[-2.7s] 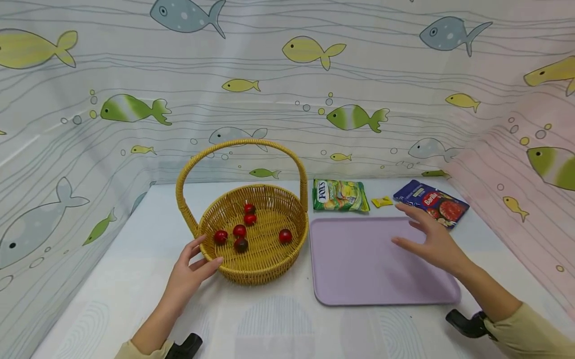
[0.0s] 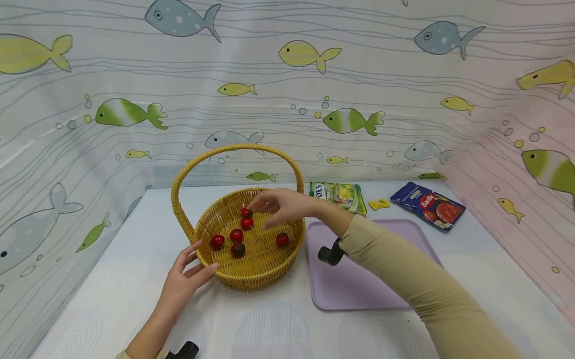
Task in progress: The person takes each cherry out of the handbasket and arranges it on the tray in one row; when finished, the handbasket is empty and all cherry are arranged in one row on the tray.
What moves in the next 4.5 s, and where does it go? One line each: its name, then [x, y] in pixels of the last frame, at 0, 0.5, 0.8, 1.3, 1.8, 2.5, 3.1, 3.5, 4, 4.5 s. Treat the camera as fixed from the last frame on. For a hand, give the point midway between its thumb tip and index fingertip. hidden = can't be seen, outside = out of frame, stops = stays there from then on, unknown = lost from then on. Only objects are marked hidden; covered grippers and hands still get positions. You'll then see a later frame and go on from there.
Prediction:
red cherry: [246, 224] [246, 224] [246, 224] [246, 224] [249, 227] [253, 237] [259, 222] [274, 222] [303, 224] [327, 231]
right hand: [249, 220] [232, 214] [231, 213] [240, 221] [243, 231] [247, 239] [253, 227] [268, 225] [296, 228] [317, 237]

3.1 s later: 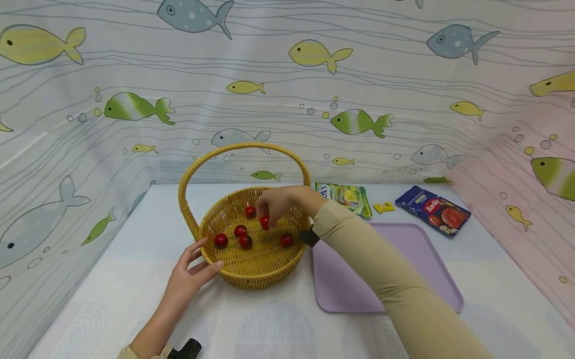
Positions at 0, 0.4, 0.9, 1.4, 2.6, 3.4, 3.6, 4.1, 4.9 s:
red cherry: [265, 221] [281, 222] [310, 225] [334, 233] [339, 255] stops
right hand: [259, 226] [274, 224] [302, 228] [323, 238] [332, 259] [337, 249] [333, 239] [314, 228] [269, 226]

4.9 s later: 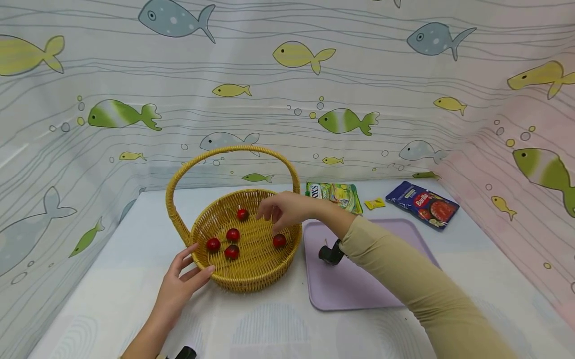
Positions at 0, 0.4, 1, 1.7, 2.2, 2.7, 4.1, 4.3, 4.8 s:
red cherry: [233, 235] [233, 235] [233, 235] [237, 239] [238, 234] [246, 225] [331, 241] [340, 244] [349, 253]
right hand: [259, 228] [239, 225] [224, 227] [231, 242] [233, 238] [239, 231] [324, 248] [333, 251] [342, 260]

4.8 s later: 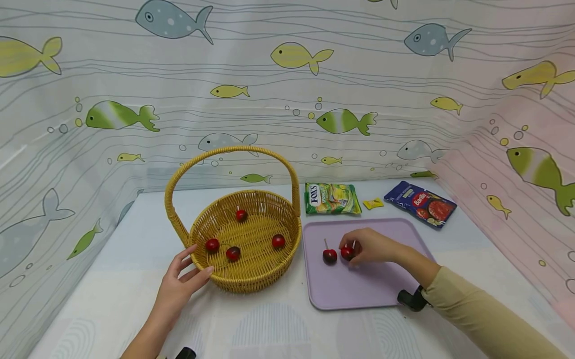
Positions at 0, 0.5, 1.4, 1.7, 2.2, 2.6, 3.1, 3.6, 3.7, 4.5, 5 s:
red cherry: [241, 215] [241, 215] [241, 215] [241, 215] [241, 215] [241, 215] [241, 215] [241, 215] [239, 215] [240, 227] [229, 226]
right hand: [341, 260] [340, 261] [332, 238] [316, 234] [285, 231] [260, 228] [236, 219] [230, 213] [231, 213] [234, 231] [225, 231]

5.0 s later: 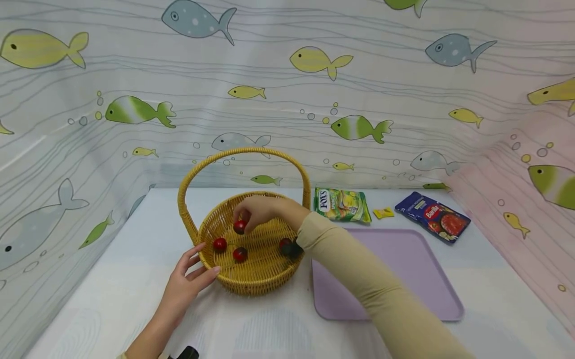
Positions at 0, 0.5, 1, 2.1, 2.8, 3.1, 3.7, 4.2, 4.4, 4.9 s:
red cherry: [240, 226] [258, 231] [295, 239] [367, 259] [371, 263] stops
right hand: [234, 231] [252, 236] [289, 243] [359, 264] [366, 266] [365, 267] [366, 250] [342, 241] [329, 239] [297, 235]

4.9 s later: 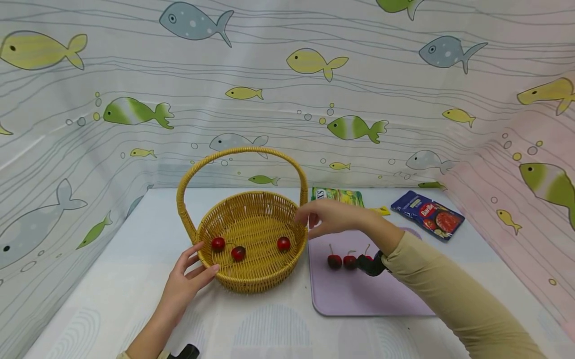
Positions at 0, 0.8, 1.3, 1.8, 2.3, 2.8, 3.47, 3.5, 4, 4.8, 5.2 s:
red cherry: [217, 244] [217, 244] [217, 244] [217, 244] [225, 248] [227, 233] [260, 231] [262, 232] [294, 241] [357, 248] [386, 255]
right hand: [295, 233] [244, 235] [224, 236] [219, 238] [217, 251] [222, 237] [255, 235] [257, 235] [289, 246] [351, 255] [380, 262]

